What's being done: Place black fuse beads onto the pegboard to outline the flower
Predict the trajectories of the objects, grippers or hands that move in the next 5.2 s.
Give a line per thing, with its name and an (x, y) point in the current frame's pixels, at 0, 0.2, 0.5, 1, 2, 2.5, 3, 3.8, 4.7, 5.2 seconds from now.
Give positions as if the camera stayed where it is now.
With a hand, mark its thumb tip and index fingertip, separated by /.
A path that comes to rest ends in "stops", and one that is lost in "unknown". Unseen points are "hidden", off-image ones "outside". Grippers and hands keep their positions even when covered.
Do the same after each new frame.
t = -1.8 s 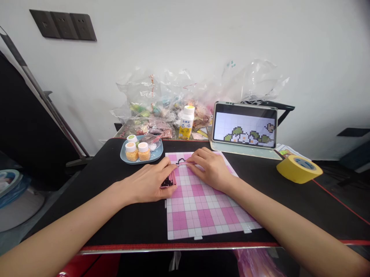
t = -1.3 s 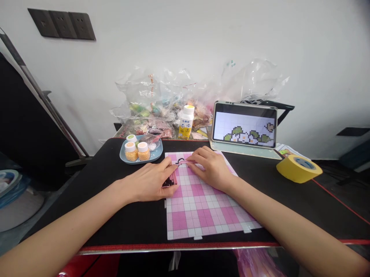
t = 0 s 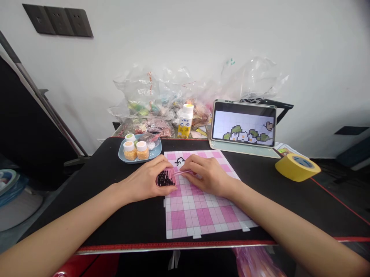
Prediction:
pink bead-placing tool: (182, 172) (182, 172) (182, 172) (187, 161) (185, 162) (185, 167) (181, 174) (186, 162) stops
right hand: (185, 174)/(182, 172) (184, 175)/(182, 173) (185, 175)/(182, 173) (189, 163)/(188, 163) (188, 163)/(187, 163) (187, 168)/(185, 167) (184, 176)/(181, 173) (189, 164)/(188, 163) stops

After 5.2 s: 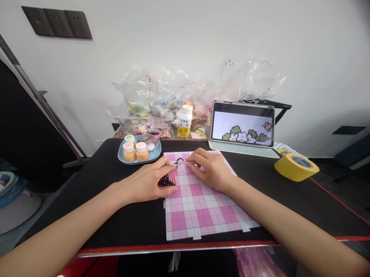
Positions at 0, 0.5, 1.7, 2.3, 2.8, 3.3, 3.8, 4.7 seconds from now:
pink bead-placing tool: (186, 162) (182, 173) (187, 162) (186, 164) (186, 163) (185, 166) (181, 175) (180, 174)
right hand: (189, 164)/(188, 163) (185, 175)/(182, 173) (189, 164)/(188, 164) (187, 165)/(188, 165) (187, 165)/(188, 165) (187, 167)/(186, 166) (184, 177)/(181, 174) (184, 175)/(181, 174)

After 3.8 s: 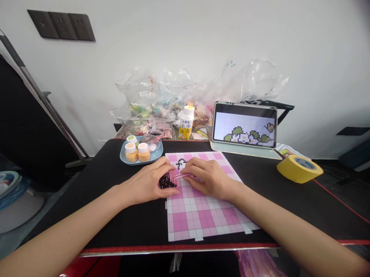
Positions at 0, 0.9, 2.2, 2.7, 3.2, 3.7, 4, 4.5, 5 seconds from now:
pink bead-placing tool: (183, 175) (182, 175) (190, 164) (190, 163) (190, 164) (190, 164) (190, 164) (188, 166) (185, 170)
right hand: (186, 178)/(183, 175) (186, 176)/(183, 175) (191, 166)/(191, 166) (191, 164)/(190, 164) (191, 165)/(190, 165) (191, 166)/(190, 166) (191, 166)/(190, 166) (190, 168)/(188, 167) (188, 172)/(186, 171)

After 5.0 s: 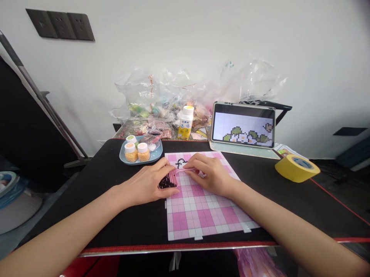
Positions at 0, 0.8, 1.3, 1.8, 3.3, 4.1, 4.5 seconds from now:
pink bead-placing tool: (185, 170) (250, 130) (243, 129) hidden (181, 169) (181, 171) (185, 165)
right hand: (188, 171)/(185, 170) (250, 140)/(250, 130) (243, 137)/(244, 126) unknown

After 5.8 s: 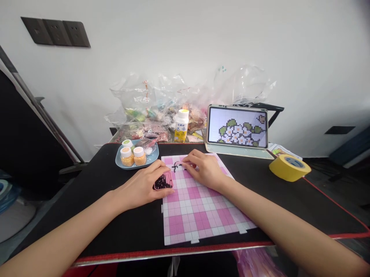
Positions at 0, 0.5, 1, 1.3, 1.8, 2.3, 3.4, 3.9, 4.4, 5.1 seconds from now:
left hand: (173, 190)/(173, 174) (174, 192)/(173, 177) (174, 193)/(170, 179) (172, 192)/(168, 179) (173, 193)/(169, 179) (172, 192)/(169, 178) (170, 192)/(163, 183) (173, 195)/(165, 181) (172, 195)/(168, 173) (171, 194)/(166, 180)

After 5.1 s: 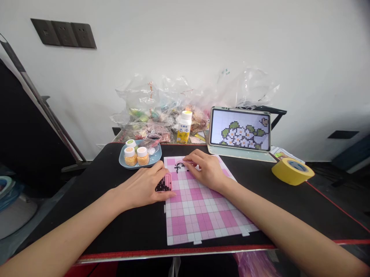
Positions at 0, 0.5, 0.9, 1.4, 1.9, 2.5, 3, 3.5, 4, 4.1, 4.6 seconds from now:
pink bead-placing tool: (186, 162) (184, 163) (182, 163) (181, 164) (181, 164) (182, 164) (185, 161) (184, 164) (178, 173) stops
right hand: (186, 162)/(184, 162) (186, 164)/(184, 164) (184, 165)/(182, 165) (184, 165)/(182, 165) (183, 165)/(182, 165) (184, 165)/(182, 164) (185, 164)/(183, 161) (186, 166)/(183, 164) (183, 174)/(178, 172) stops

